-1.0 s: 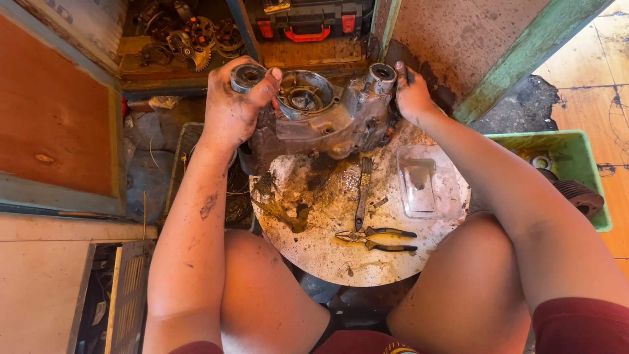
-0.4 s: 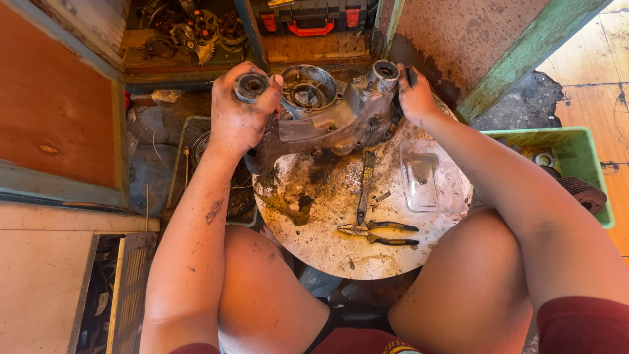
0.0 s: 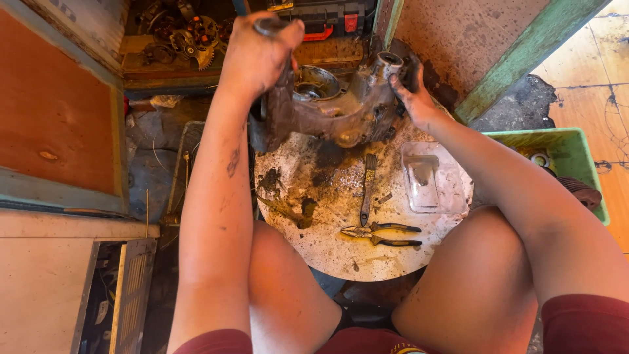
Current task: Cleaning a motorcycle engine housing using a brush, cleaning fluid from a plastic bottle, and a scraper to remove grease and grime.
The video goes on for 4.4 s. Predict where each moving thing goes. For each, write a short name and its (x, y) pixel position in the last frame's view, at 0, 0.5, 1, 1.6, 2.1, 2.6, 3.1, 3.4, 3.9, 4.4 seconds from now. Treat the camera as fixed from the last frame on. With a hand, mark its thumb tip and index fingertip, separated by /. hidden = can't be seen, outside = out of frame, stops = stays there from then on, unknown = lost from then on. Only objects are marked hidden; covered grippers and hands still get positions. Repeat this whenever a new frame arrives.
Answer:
greasy metal engine housing: (324, 110) (325, 102) (323, 105) (326, 102) (325, 100) (324, 101) (323, 107) (318, 105) (325, 109) (340, 100)
left hand: (302, 24)/(293, 45) (291, 6)/(289, 10) (303, 5)/(280, 22) (310, 2)/(294, 29) (308, 0)/outside outside/(286, 15) (286, 73)/(262, 49) (289, 139)/(244, 99) (312, 142)/(285, 110) (348, 148)/(302, 113)
right hand: (391, 85)/(420, 60) (392, 85)/(414, 72) (395, 79)/(412, 68) (365, 88)/(390, 47) (371, 60)/(383, 42) (372, 62)/(387, 44) (369, 59)/(390, 41) (369, 57)/(383, 47) (370, 58)/(384, 36) (352, 53)/(361, 56)

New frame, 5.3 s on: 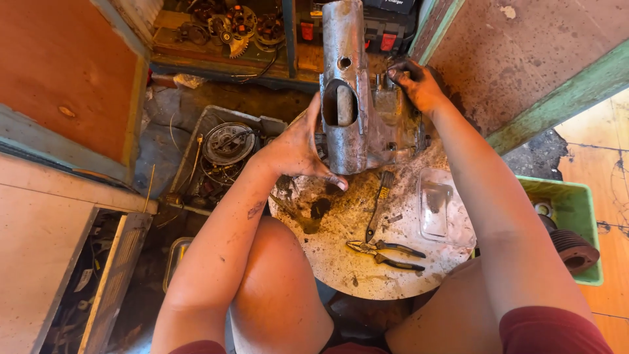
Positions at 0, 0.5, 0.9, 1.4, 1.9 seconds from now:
left hand: (341, 183)/(336, 85) (363, 191)/(355, 112) (358, 150)/(363, 127) (368, 180)/(356, 111) (342, 152)/(339, 111)
right hand: (390, 73)/(392, 73) (387, 73)/(390, 61) (382, 69)/(401, 49) (420, 120)/(451, 85) (397, 226)/(375, 220)

